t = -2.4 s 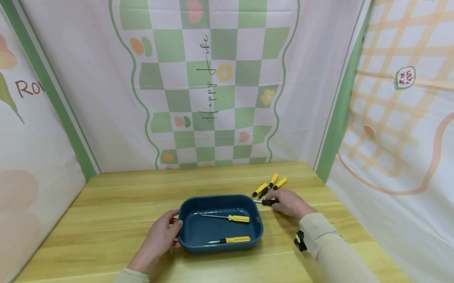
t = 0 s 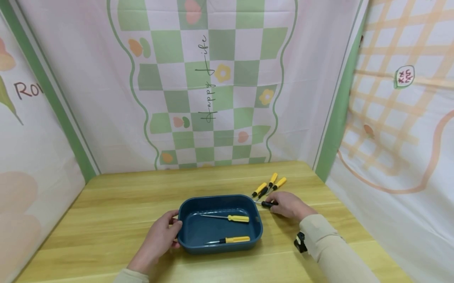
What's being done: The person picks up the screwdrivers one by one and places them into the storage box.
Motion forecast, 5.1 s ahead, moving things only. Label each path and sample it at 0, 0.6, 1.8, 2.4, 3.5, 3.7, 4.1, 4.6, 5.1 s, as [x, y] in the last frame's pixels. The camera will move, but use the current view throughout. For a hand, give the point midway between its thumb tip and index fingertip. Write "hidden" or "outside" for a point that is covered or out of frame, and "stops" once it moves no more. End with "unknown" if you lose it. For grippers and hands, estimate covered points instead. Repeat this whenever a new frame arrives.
black-handled screwdriver: [267, 204] [267, 203] [270, 200] [266, 197] [257, 192] [255, 192] [250, 192] [244, 194] [241, 196]
right hand: [277, 207] [278, 206] [281, 203] [277, 200] [268, 193] [266, 193] [261, 194] [257, 195] [253, 196]

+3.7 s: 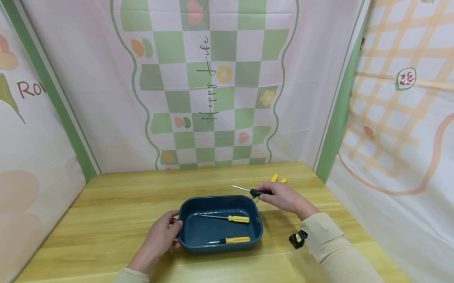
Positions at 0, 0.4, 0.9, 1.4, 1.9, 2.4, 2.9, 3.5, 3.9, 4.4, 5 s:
black-handled screwdriver: [255, 193] [250, 193] [245, 195] [241, 197] [237, 201] [234, 205] [233, 208] [231, 212] [231, 213] [231, 215] [233, 223]
right hand: [266, 194] [261, 195] [257, 196] [253, 197] [249, 201] [246, 205] [245, 208] [244, 211] stops

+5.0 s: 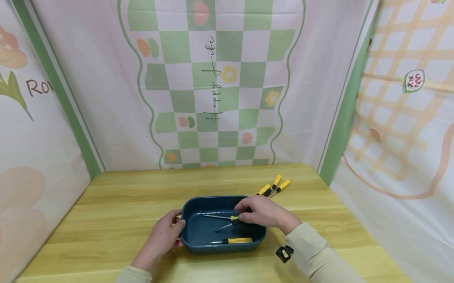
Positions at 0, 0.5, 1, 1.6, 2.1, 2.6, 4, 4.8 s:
black-handled screwdriver: [236, 222] [230, 231] stops
right hand: [247, 213] [248, 206] [252, 200] [263, 182] [271, 176] [279, 174] [285, 185] [286, 190]

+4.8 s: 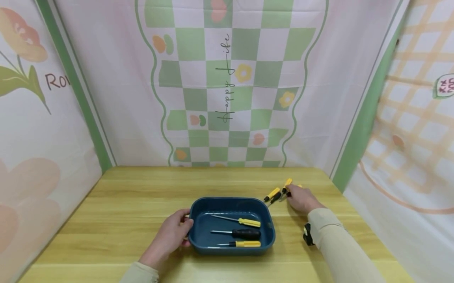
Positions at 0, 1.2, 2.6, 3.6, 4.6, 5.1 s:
yellow screwdriver with black collar: [292, 193] [297, 199] [299, 201] [300, 200] [293, 191] [288, 188]
right hand: [297, 194] [302, 197] [308, 203] [308, 201] [301, 192] [296, 190]

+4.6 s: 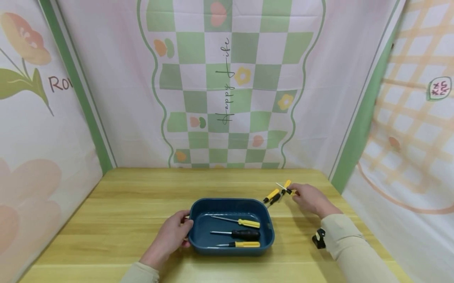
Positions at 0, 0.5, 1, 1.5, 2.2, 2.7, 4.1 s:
yellow screwdriver with black collar: [292, 192] [287, 189] [283, 189] [279, 188] [272, 188] [269, 189] [256, 192]
right hand: [299, 193] [295, 191] [291, 189] [287, 189] [280, 188] [277, 189] [265, 193]

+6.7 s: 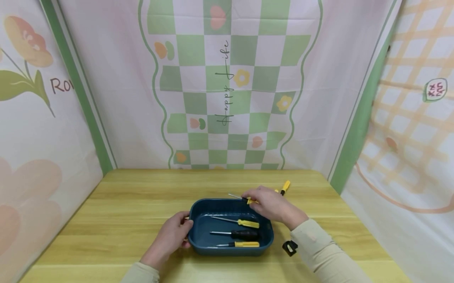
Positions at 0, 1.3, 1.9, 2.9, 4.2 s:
yellow screwdriver with black collar: [246, 200] [238, 216] stops
right hand: [256, 201] [256, 201] [258, 199] [266, 187] [282, 183]

